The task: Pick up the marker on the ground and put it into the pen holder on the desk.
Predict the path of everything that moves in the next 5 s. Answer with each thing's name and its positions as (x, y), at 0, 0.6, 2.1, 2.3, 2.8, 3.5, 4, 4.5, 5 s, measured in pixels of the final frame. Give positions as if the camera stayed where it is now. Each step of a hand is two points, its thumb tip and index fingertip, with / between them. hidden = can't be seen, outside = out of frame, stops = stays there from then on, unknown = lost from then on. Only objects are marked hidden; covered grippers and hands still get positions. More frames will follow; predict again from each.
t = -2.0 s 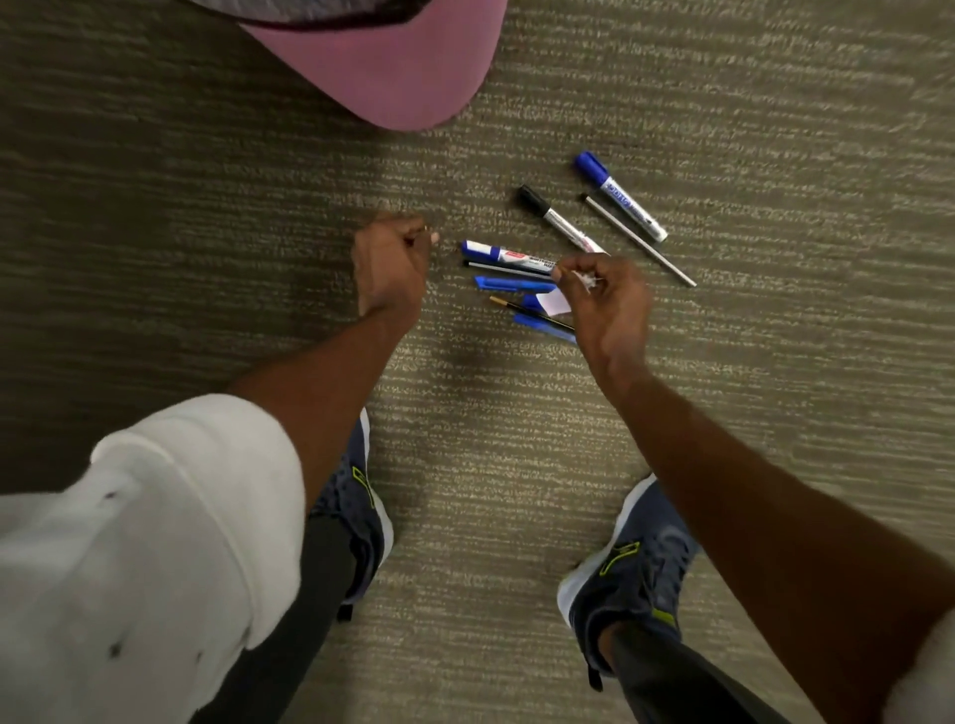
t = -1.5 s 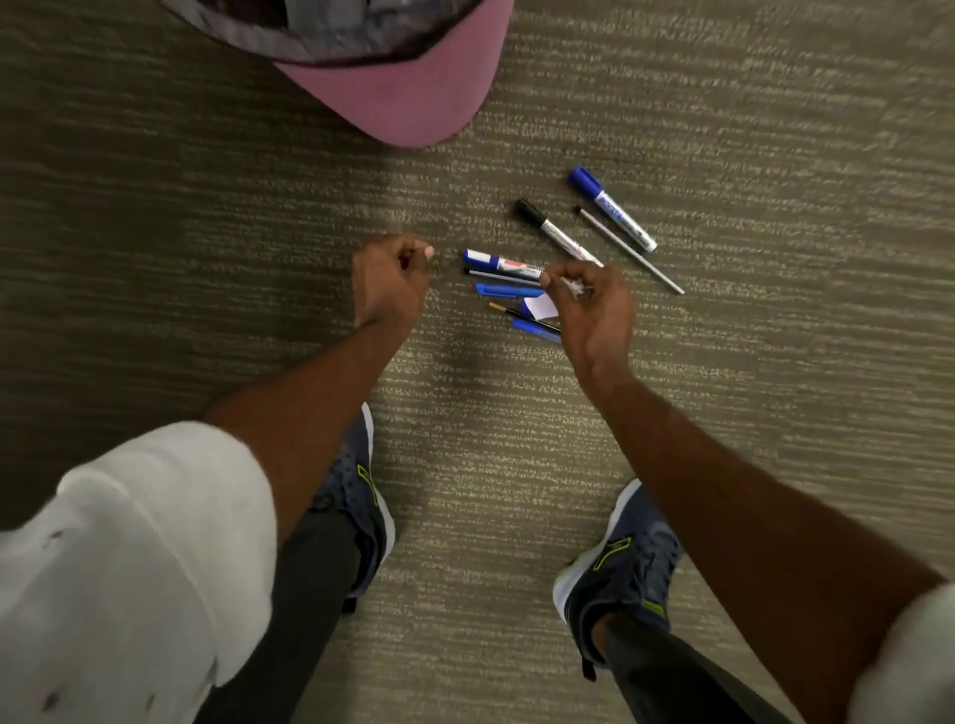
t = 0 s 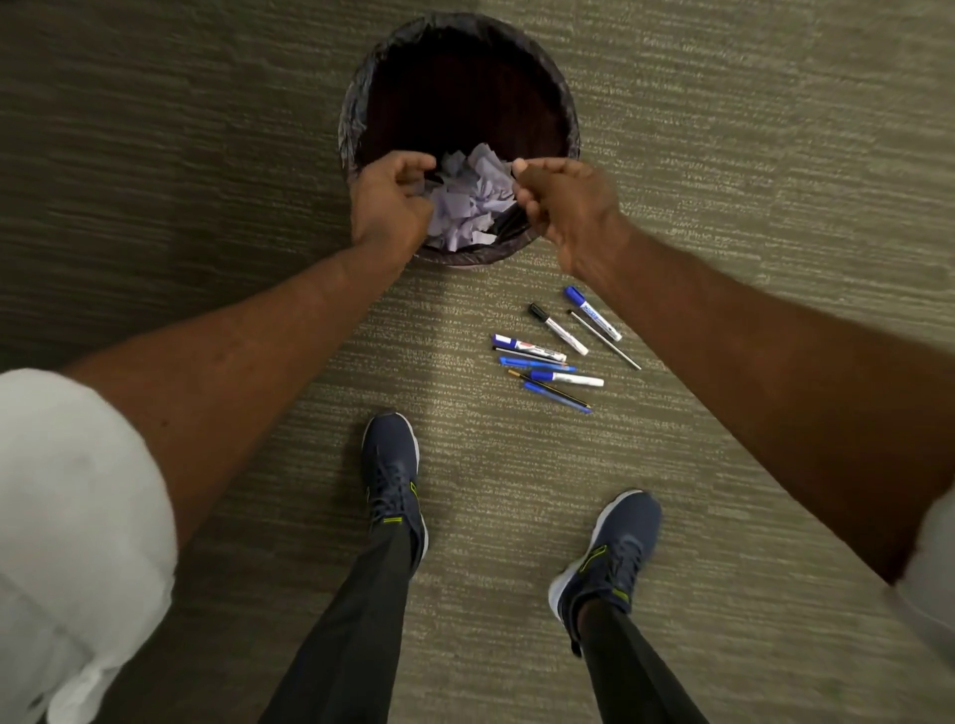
pair of blue-capped white markers: (592, 313) (592, 313) (592, 308) (593, 310) (612, 331) (600, 359) (609, 352) (571, 372) (600, 358)
pair of markers, one black-capped and one blue-capped: (543, 340) (543, 340) (557, 345) (559, 339) (524, 329) (533, 346) (544, 350) (510, 336) (524, 351)
bunch of black and silver pencils: (604, 339) (604, 339) (604, 339) (604, 339) (604, 339) (604, 339) (599, 355) (574, 387) (644, 397)
left hand: (420, 197)/(425, 168) (486, 379)/(504, 365) (534, 338)/(547, 332) (534, 331)/(553, 320) (521, 338)/(508, 332) (531, 359)/(522, 348) (531, 364)/(534, 347) (513, 351)/(501, 342) (534, 363)/(512, 361)
right hand: (514, 171)/(518, 176) (598, 398)/(585, 397) (601, 324)/(609, 308) (597, 321)/(604, 308) (606, 346)/(619, 331) (608, 371)/(608, 359) (609, 363)/(618, 352) (573, 383)/(579, 370) (599, 364)/(608, 353)

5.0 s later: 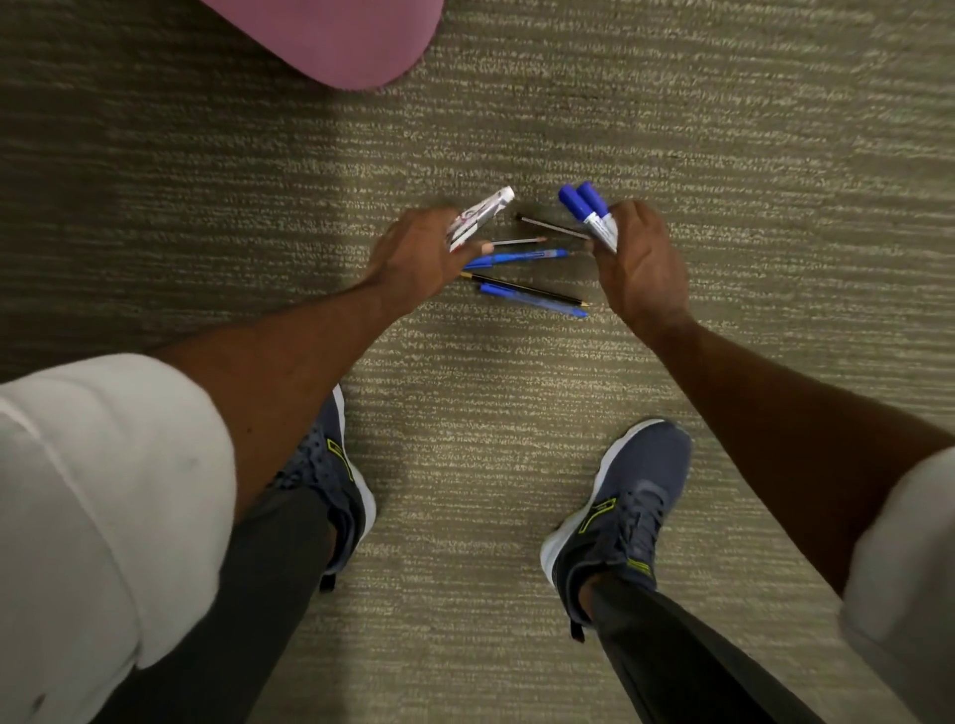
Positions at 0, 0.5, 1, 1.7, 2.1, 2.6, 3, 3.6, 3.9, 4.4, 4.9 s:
pair of blue-capped white markers: (598, 222) (578, 212) (601, 74) hidden hidden hidden hidden hidden hidden hidden hidden
pair of markers, one black-capped and one blue-capped: (472, 222) (510, 213) outside hidden hidden hidden hidden hidden hidden hidden hidden
left hand: (491, 242)/(457, 244) (517, 205)/(492, 247) unknown
right hand: (597, 235)/(611, 215) (528, 207)/(519, 256) unknown

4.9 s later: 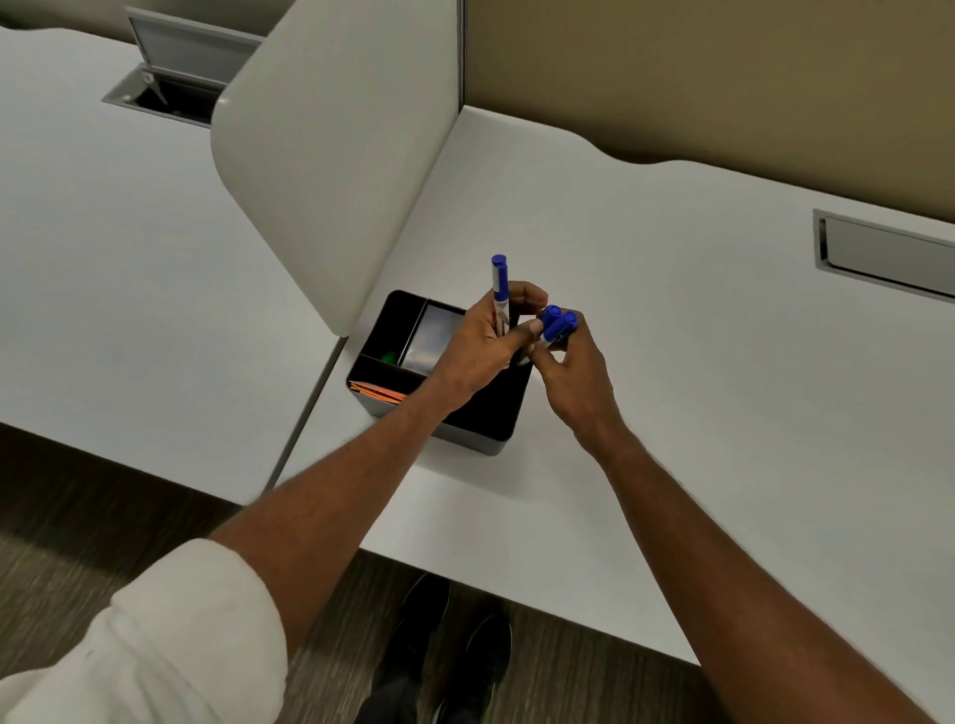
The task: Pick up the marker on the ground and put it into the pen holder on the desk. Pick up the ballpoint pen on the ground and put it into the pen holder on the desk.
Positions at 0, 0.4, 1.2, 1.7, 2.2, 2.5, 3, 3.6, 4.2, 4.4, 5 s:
pair of blue-capped white markers: (555, 328) (548, 336) (533, 352) (533, 352) (533, 352) (533, 352) (533, 352) hidden hidden hidden hidden
pair of markers, one black-capped and one blue-capped: (501, 302) (516, 301) hidden hidden (536, 334) (536, 334) (536, 334) hidden hidden hidden hidden
left hand: (536, 317)/(537, 294) (538, 309)/(540, 268) (552, 313)/(563, 294) (560, 378)/(560, 327) (534, 471)/(538, 408) (616, 574)/(630, 497) outside outside outside outside outside
right hand: (532, 336)/(542, 317) (530, 339)/(539, 303) (555, 352)/(562, 326) (558, 410)/(574, 361) (593, 480)/(627, 428) (669, 595)/(732, 547) outside outside outside outside outside

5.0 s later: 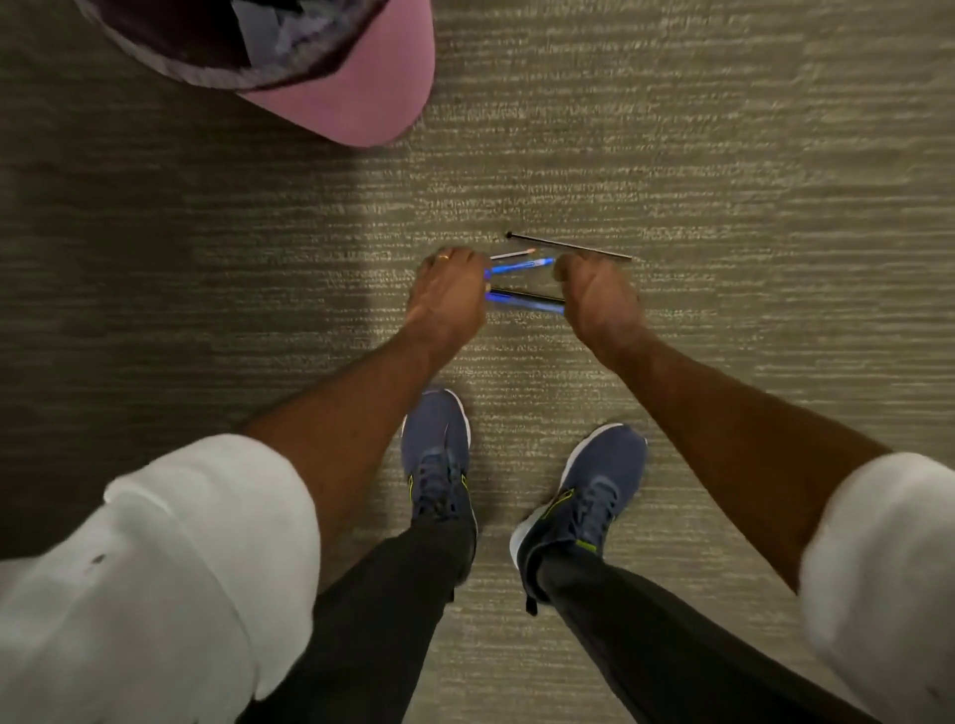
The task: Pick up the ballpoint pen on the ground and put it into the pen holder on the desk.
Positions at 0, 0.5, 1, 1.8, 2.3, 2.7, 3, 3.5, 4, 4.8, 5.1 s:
pair of blue ballpoint pens: (516, 270) (513, 269) (512, 255) (521, 327) (528, 346) (466, 325) (382, 300) outside hidden hidden hidden
bunch of black and silver pencils: (570, 245) (570, 245) (559, 235) (501, 240) (525, 237) (519, 258) (454, 259) hidden hidden hidden hidden
left hand: (473, 281)/(483, 262) (475, 244)/(488, 242) (495, 246)/(503, 242) (511, 318)/(519, 311) (504, 343)/(518, 331) (466, 334)/(480, 335) (400, 269)/(394, 284) outside unknown
right hand: (581, 283)/(566, 276) (550, 300)/(533, 274) (585, 248)/(579, 234) (510, 252)/(516, 228) (523, 252)/(528, 253) (500, 271)/(528, 298) (444, 280)/(453, 307) unknown

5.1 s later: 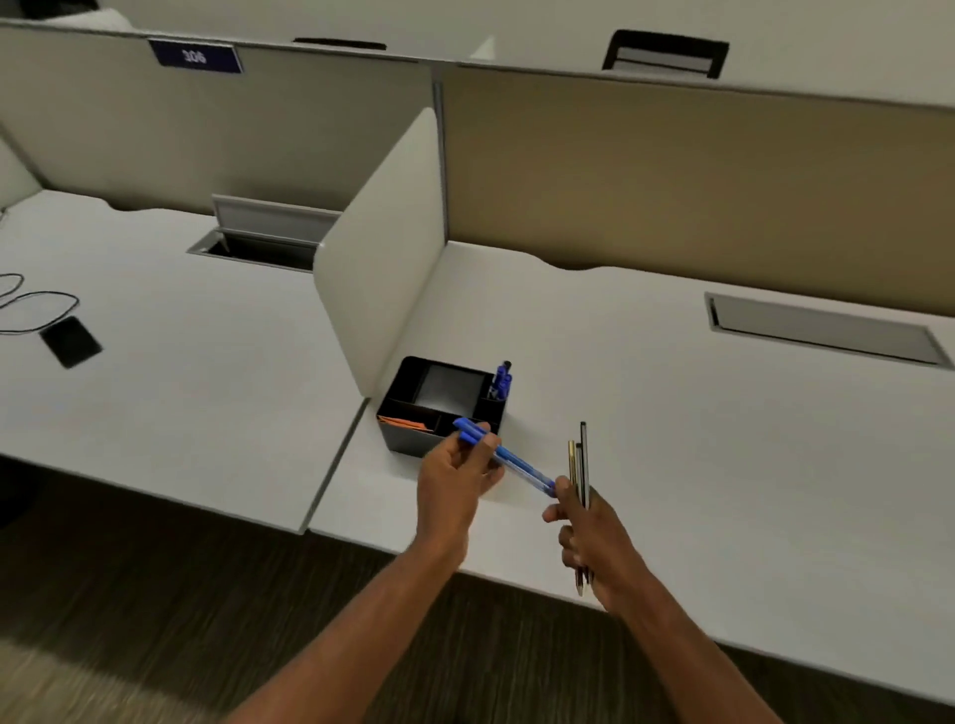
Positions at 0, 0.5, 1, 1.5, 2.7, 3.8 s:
pair of blue ballpoint pens: (506, 455) (469, 371) (479, 394) (474, 398) (478, 388) (478, 388)
bunch of black and silver pencils: (580, 500) (556, 412) (526, 376) (523, 375) (501, 406) (505, 396)
left hand: (493, 441)/(490, 432) (466, 359)/(462, 352) (483, 399)/(486, 391) (474, 404)/(477, 385) (503, 420)/(500, 407) (465, 410)/(456, 380)
right hand: (558, 476)/(547, 488) (541, 393)/(536, 414) (544, 383)/(536, 395) (536, 370)/(542, 387) (516, 395)/(521, 399) (509, 403)/(499, 388)

